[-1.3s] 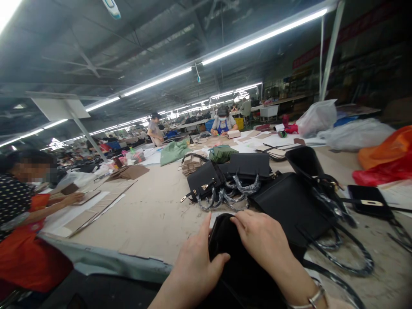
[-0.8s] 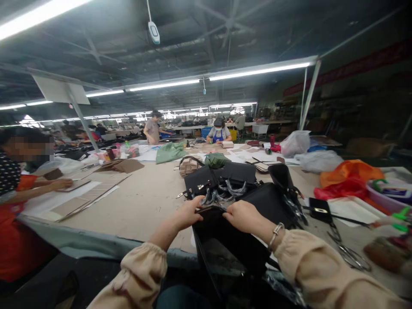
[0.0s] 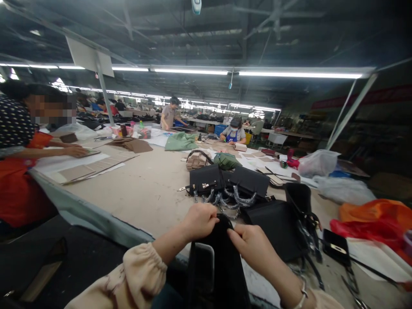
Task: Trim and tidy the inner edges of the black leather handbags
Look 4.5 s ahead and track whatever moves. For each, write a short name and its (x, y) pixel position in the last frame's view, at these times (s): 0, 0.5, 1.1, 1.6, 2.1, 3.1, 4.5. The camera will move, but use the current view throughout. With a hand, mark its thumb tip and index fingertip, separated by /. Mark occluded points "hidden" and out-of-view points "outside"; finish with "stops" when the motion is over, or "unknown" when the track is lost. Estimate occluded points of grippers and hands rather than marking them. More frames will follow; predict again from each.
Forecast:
left hand: (217, 219)/(213, 223) (223, 221)/(220, 222) (223, 215)/(222, 217) (222, 218)/(220, 221) (224, 216)/(220, 218) (225, 217)/(220, 219) (212, 223)/(214, 224)
right hand: (230, 229)/(239, 247) (234, 229)/(240, 244) (232, 229)/(237, 244) (234, 229)/(240, 244) (230, 228)/(237, 243) (229, 222)/(234, 236) (229, 226)/(231, 229)

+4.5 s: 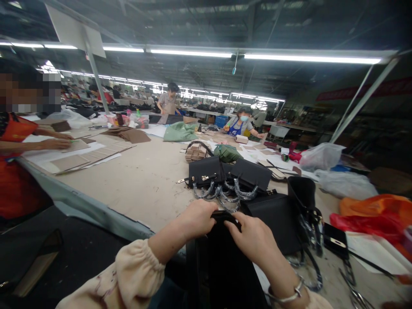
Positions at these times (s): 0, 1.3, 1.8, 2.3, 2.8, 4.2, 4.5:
right hand: (231, 221)/(232, 224) (229, 216)/(230, 223) (228, 216)/(229, 223) (229, 215)/(230, 223) (228, 214)/(230, 222) (227, 214)/(222, 209) (228, 213)/(223, 212)

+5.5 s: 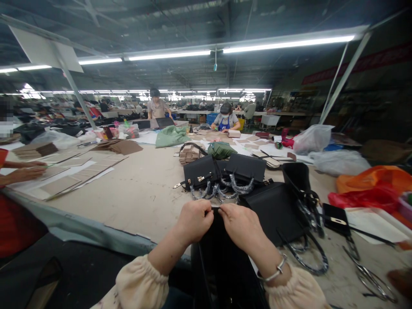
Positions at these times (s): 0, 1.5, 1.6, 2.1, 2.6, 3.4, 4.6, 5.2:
black leather handbag: (227, 263) (217, 257) (217, 259) (217, 264) (217, 265) (215, 259) stops
left hand: (209, 211)/(208, 217) (204, 213)/(204, 221) (204, 213)/(203, 221) (203, 214)/(203, 222) (203, 214)/(203, 222) (192, 219)/(196, 210) (190, 217)/(193, 210) (192, 216)/(198, 215)
right hand: (223, 210)/(222, 216) (217, 214)/(215, 216) (217, 214)/(216, 218) (217, 214)/(215, 219) (216, 215)/(210, 208) (217, 208)/(219, 213) (207, 210)/(210, 213) (209, 213)/(207, 207)

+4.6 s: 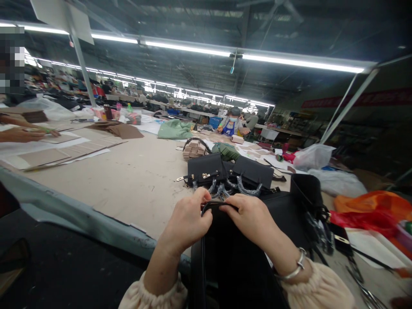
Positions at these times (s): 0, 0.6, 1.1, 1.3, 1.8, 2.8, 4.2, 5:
left hand: (207, 211)/(211, 204) (209, 210)/(215, 211) (212, 210)/(216, 213) (211, 208)/(216, 213) (209, 208)/(214, 212) (210, 214)/(208, 219) stops
right hand: (224, 206)/(226, 210) (226, 211)/(224, 203) (227, 211)/(225, 205) (224, 212)/(222, 205) (221, 208)/(219, 207) (223, 203)/(224, 208) (221, 202)/(225, 208) (217, 198)/(223, 205)

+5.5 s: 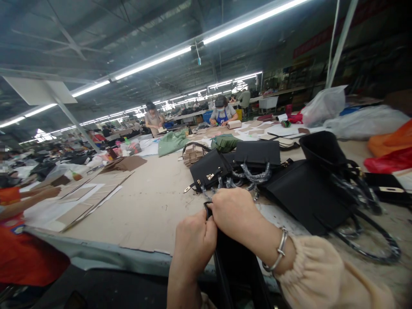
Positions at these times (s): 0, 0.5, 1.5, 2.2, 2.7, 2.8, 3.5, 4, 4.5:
black leather handbag: (239, 266) (245, 260) (242, 272) (239, 271) (236, 273) (238, 272) (253, 279) (239, 260) (251, 278)
left hand: (209, 217)/(211, 229) (209, 216)/(215, 223) (207, 206)/(202, 216) (205, 205)/(203, 216) (207, 207)/(203, 215) (209, 206)/(204, 216) (210, 204)/(214, 202) (216, 210)/(207, 217) (215, 205)/(205, 211)
right hand: (211, 202)/(219, 209) (237, 218)/(227, 189) (246, 228)/(234, 192) (242, 228)/(229, 193) (240, 227)/(230, 194) (240, 225)/(231, 194) (255, 235)/(242, 198) (255, 227)/(244, 199) (272, 240)/(253, 206)

